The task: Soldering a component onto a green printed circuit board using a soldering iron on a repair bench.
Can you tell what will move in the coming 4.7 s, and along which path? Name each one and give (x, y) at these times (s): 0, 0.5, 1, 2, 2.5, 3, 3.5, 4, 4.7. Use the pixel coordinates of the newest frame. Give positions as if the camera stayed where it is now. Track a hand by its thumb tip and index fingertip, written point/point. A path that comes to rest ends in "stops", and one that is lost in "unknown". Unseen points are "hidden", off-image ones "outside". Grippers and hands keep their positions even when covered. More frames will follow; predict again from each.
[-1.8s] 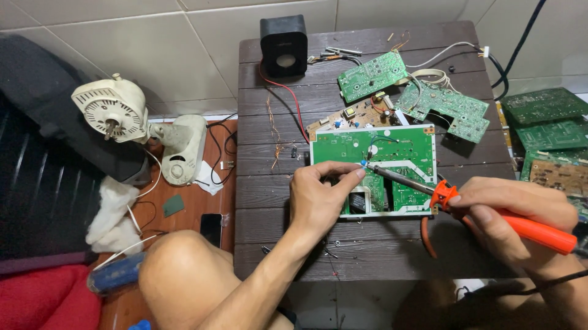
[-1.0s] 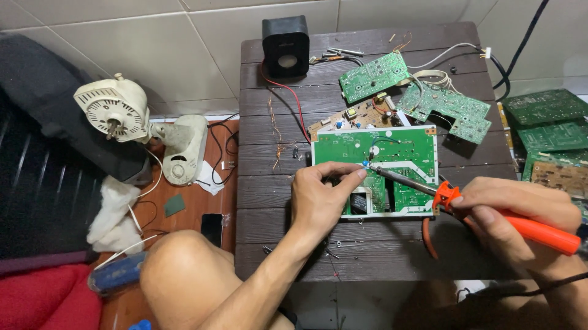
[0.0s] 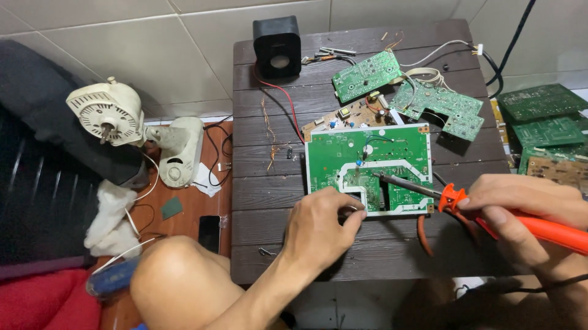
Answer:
orange-handled soldering iron: (460, 201) (465, 203) (478, 199) (479, 169) (467, 193) (445, 240) (440, 249) stops
small blue capacitor: (362, 185) (364, 205) (366, 226) stops
left hand: (361, 212)/(361, 210) (368, 229)/(364, 223) (349, 209)/(364, 191) (320, 181)/(337, 161) (323, 171)/(327, 158) (313, 161)/(316, 161) (326, 165)/(329, 165) (328, 167)/(331, 167) (336, 173)/(337, 172)
right hand: (488, 207)/(464, 210) (496, 204)/(470, 210) (513, 197)/(485, 200) (515, 151)/(487, 161) (493, 207)/(479, 190) (457, 270)/(441, 255) (456, 291)/(435, 264) (452, 286)/(432, 264) (450, 282)/(434, 262)

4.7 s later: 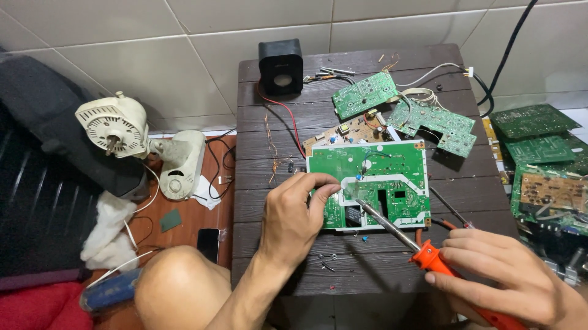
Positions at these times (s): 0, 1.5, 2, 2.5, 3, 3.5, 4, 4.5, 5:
orange-handled soldering iron: (433, 261) (463, 198) (467, 201) (461, 203) (454, 204) (450, 205) stops
small blue capacitor: (364, 238) (364, 238) (362, 219) (360, 200) (358, 181) stops
left hand: (336, 185)/(337, 185) (357, 238)/(357, 230) (366, 240)/(359, 252) (352, 204)/(352, 195) (352, 189)/(354, 185) stops
right hand: (446, 293)/(431, 274) (484, 194)/(472, 194) (488, 196)/(474, 195) (482, 200)/(471, 199) (471, 204)/(462, 202) (467, 207)/(461, 202) stops

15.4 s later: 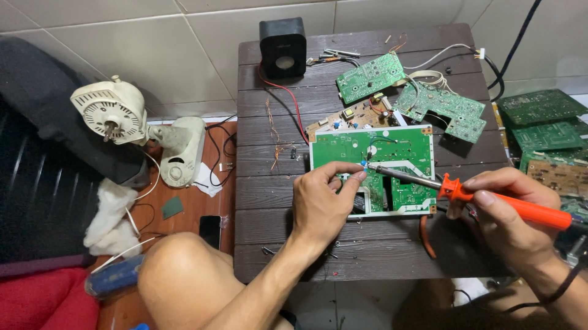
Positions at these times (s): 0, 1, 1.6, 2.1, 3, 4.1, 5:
orange-handled soldering iron: (458, 191) (457, 191) (463, 189) (463, 188) (464, 188) (415, 182) (450, 180)
small blue capacitor: (365, 166) (365, 166) (365, 167) (365, 166) (364, 166) (314, 187) (370, 168)
left hand: (362, 174)/(362, 171) (362, 174)/(361, 168) (362, 174)/(361, 171) (362, 175)/(361, 170) (363, 175)/(362, 168) (313, 199)/(311, 190) (318, 178)/(321, 164)
right hand: (475, 195)/(470, 187) (475, 194)/(468, 187) (480, 191)/(474, 187) (480, 192)/(474, 187) (482, 192)/(477, 185) (432, 181)/(423, 177) (471, 180)/(463, 175)

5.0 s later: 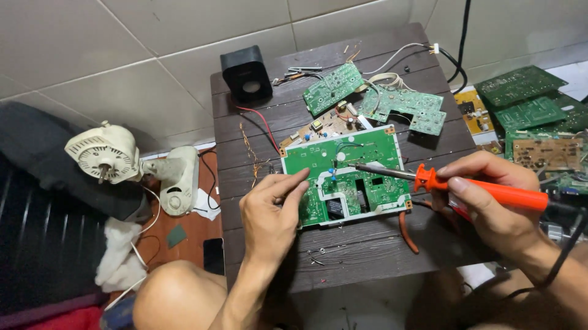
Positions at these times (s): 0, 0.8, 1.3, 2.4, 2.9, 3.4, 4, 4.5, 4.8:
orange-handled soldering iron: (435, 181) (454, 184) (452, 186) (444, 197) stops
left hand: (305, 183)/(307, 169) (333, 172)/(329, 163) stops
right hand: (454, 180)/(447, 175) (474, 181)/(464, 180) (472, 183)/(461, 182) (465, 203)/(460, 195) (462, 203)/(456, 195) stops

